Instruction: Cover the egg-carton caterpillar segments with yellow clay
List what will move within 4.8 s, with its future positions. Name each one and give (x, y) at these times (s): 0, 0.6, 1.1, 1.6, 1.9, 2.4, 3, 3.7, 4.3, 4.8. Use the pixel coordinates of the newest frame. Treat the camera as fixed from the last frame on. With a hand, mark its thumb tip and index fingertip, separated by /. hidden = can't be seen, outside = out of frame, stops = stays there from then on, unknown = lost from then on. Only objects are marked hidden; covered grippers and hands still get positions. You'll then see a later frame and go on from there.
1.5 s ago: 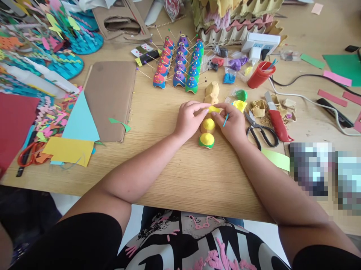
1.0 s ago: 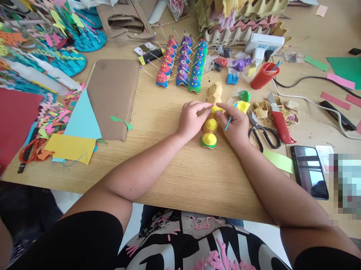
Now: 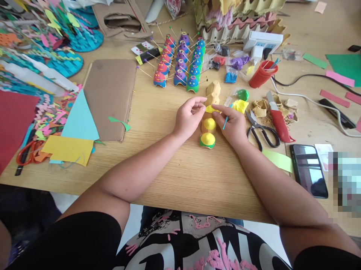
thin blue sculpting tool: (225, 122) (225, 122) (225, 122) (226, 122) (228, 122) (232, 118) (231, 118) (226, 119) (225, 119) (232, 116)
left hand: (202, 108)/(206, 99) (203, 107)/(207, 100) (207, 111)/(211, 104) (207, 111)/(211, 105) (208, 111)/(211, 102) (200, 104)/(203, 101) (202, 107)/(205, 102) (206, 111)/(206, 103) stops
right hand: (212, 113)/(208, 106) (211, 112)/(208, 106) (210, 112)/(208, 106) (209, 110)/(210, 105) (211, 109)/(212, 104) (220, 107)/(220, 109) (220, 112)/(220, 113) (207, 109)/(217, 112) (206, 109)/(217, 112) (217, 107)/(223, 111)

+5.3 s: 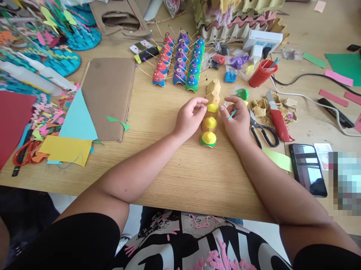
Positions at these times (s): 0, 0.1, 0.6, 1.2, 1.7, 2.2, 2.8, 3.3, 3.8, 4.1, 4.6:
thin blue sculpting tool: (232, 115) (228, 116) (227, 118) (225, 118) (225, 119) (225, 119) (230, 117) (228, 118) stops
left hand: (204, 108)/(207, 102) (204, 108)/(207, 102) (203, 109)/(207, 102) (200, 107)/(204, 101) (201, 111)/(212, 107) (204, 112)/(213, 109) (210, 114)/(213, 109) (209, 114)/(213, 109) (212, 114)/(212, 110) stops
right hand: (216, 105)/(220, 102) (212, 107)/(217, 99) (208, 110)/(211, 108) (207, 113)/(211, 108) (205, 111)/(211, 108) (205, 111)/(211, 108) (218, 105)/(211, 109) (215, 105)/(212, 109) (214, 106)/(212, 110) (215, 105)/(211, 111) (211, 108)/(210, 109)

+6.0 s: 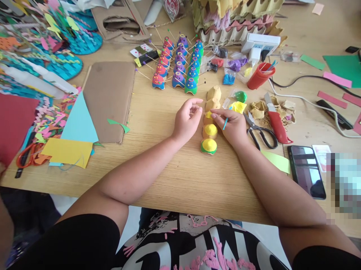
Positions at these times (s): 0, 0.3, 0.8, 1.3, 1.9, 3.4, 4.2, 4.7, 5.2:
egg-carton caterpillar strip with yellow clay: (211, 120) (211, 120) (211, 120) (212, 120) (212, 119) (212, 113) stops
thin blue sculpting tool: (225, 124) (225, 124) (230, 122) (226, 122) (225, 122) (234, 124) (234, 124) (236, 123) (237, 123)
left hand: (200, 109)/(202, 102) (205, 112)/(208, 111) (206, 115)/(209, 113) (206, 113)/(210, 111) (205, 110)/(209, 109) (210, 105)/(209, 91) (213, 110)/(210, 94) (212, 109)/(211, 94) (213, 105)/(211, 93)
right hand: (208, 114)/(207, 112) (209, 114)/(206, 112) (214, 108)/(208, 111) (206, 114)/(210, 108) (205, 115)/(210, 111) (222, 108)/(215, 119) (219, 112)/(219, 120) (222, 111)/(216, 119) (222, 108)/(214, 116)

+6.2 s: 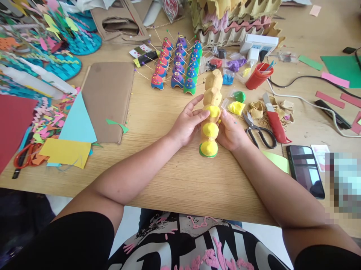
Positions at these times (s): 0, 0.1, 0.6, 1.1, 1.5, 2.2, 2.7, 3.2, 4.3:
left hand: (211, 108)/(202, 91) (211, 107)/(201, 91) (212, 107)/(195, 90) (213, 114)/(210, 100) (213, 114)/(211, 103) (215, 117)/(213, 106) (212, 113)/(213, 104) (207, 108)/(210, 101) (207, 107)/(210, 107)
right hand: (221, 107)/(214, 116) (218, 110)/(214, 117) (214, 112)/(214, 118) (215, 113)/(216, 118) (219, 112)/(214, 117) (215, 113)/(216, 119) (217, 112)/(217, 117) stops

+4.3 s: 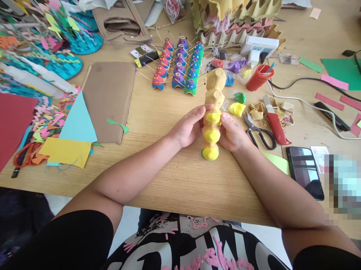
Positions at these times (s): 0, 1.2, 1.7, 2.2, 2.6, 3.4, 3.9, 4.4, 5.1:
left hand: (208, 108)/(211, 108) (210, 109)/(208, 107) (216, 113)/(208, 110) (219, 117)/(206, 111) (218, 115)/(205, 111) (216, 113)/(207, 110) (210, 104)/(209, 107) (214, 110)/(207, 104) (215, 113)/(209, 106)
right hand: (221, 112)/(217, 120) (221, 108)/(213, 117) (216, 112)/(215, 121) (216, 113)/(216, 123) (215, 113)/(216, 123) (213, 111)/(217, 122) (218, 111)/(214, 119) (217, 109)/(215, 118) (216, 113)/(216, 121)

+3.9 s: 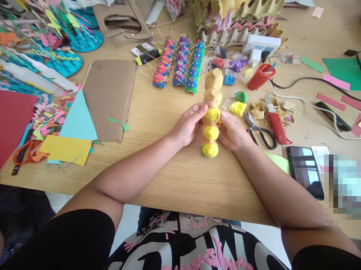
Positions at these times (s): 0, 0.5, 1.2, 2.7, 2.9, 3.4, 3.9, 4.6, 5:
left hand: (211, 103)/(210, 106) (215, 109)/(208, 103) (216, 112)/(210, 105) (220, 116)/(212, 104) (220, 118)/(214, 105) (223, 123)/(217, 108) (222, 123)/(217, 105) (213, 107)/(211, 109) (216, 109)/(216, 118)
right hand: (219, 110)/(215, 118) (218, 108)/(216, 117) (217, 112)/(217, 120) (218, 111)/(218, 120) (221, 111)/(218, 120) (223, 112)/(221, 122) (226, 110)/(219, 118) (226, 108)/(217, 117) (226, 111)/(220, 119)

